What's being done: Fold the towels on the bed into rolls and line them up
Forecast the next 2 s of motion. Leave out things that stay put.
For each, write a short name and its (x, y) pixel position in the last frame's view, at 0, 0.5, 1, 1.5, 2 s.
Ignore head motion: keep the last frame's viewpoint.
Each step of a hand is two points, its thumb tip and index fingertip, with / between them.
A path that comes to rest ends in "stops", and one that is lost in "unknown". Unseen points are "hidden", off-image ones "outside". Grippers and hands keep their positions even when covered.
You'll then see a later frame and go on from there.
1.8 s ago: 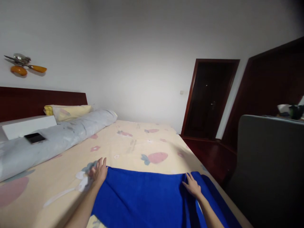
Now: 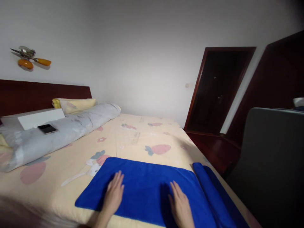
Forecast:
left hand: (120, 186)/(122, 176) (105, 189)/(104, 178) (143, 180)/(146, 171) (112, 164)/(110, 158) (142, 173)/(145, 165)
right hand: (171, 198)/(171, 186) (186, 212)/(186, 199) (147, 181)/(146, 172) (184, 177)/(187, 171) (155, 176)/(154, 168)

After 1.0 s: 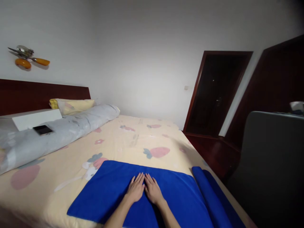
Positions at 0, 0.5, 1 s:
left hand: (141, 184)/(144, 174) (110, 166)/(108, 161) (141, 177)/(144, 169)
right hand: (145, 185)/(144, 176) (183, 181)/(186, 174) (154, 180)/(152, 171)

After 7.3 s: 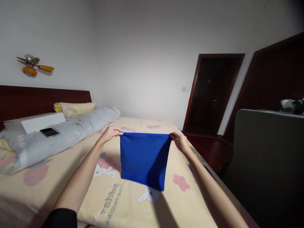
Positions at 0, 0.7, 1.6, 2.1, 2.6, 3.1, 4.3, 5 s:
blue towel: (144, 158) (144, 157) (147, 138) (146, 175) (146, 188) (145, 188) (145, 185) (145, 183)
left hand: (124, 134)/(122, 134) (124, 132)/(121, 134) (128, 125)/(126, 127) (122, 192)/(120, 195) unknown
right hand: (171, 135)/(168, 136) (173, 135)/(176, 141) (171, 125)/(169, 129) (172, 187)/(176, 198) (176, 217)/(178, 223) (145, 207)/(144, 192) (154, 172)/(156, 166) (157, 167)/(159, 163)

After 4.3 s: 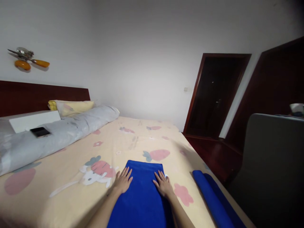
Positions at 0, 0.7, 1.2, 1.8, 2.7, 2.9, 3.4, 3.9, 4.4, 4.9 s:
blue towel: (143, 195) (143, 191) (143, 190) (143, 188) (143, 195) (144, 194) (143, 196) (143, 196) (143, 199) (143, 196)
left hand: (132, 177)/(131, 169) (129, 169)/(129, 165) (128, 168)/(129, 162) (142, 171)/(143, 164) (132, 174)/(130, 167) (135, 187)/(135, 177) (122, 209)/(125, 194) (104, 225)/(120, 212) (109, 224)/(114, 221) (114, 210)/(121, 200)
right hand: (153, 180)/(155, 172) (156, 174)/(159, 169) (157, 171)/(158, 165) (146, 172)/(145, 165) (157, 177)/(161, 171) (152, 186)/(155, 177) (160, 219)/(159, 201) outside/(165, 222) outside (169, 222)/(165, 209)

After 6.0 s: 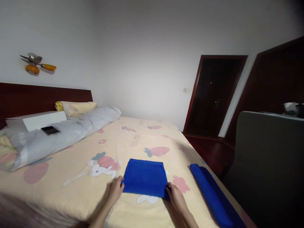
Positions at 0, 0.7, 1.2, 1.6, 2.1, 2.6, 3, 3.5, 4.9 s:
blue towel: (145, 179) (145, 177) (146, 177) (145, 184) (145, 182) (145, 182) (145, 187) (144, 184) (143, 182)
left hand: (120, 184)/(123, 182) (135, 194)/(140, 182) (120, 188)/(127, 183) (120, 187)/(124, 183) (140, 198)/(145, 184) (120, 192)/(128, 183) (120, 186)/(123, 183) (138, 192)/(143, 179) (124, 188)/(132, 176)
right hand: (168, 186)/(166, 189) (154, 196)/(153, 184) (169, 194)/(164, 189) (169, 190)/(167, 188) (148, 198)/(146, 184) (170, 196)/(167, 188) (169, 192)/(169, 194) (151, 190)/(148, 178) (161, 189)/(156, 178)

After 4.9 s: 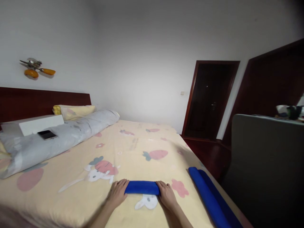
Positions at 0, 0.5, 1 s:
blue towel: (142, 187) (149, 189) (165, 200)
left hand: (123, 194)/(130, 181) (126, 202)/(129, 199) outside/(159, 214)
right hand: (160, 194)/(155, 183) (173, 185)/(167, 180) (171, 179)/(165, 173)

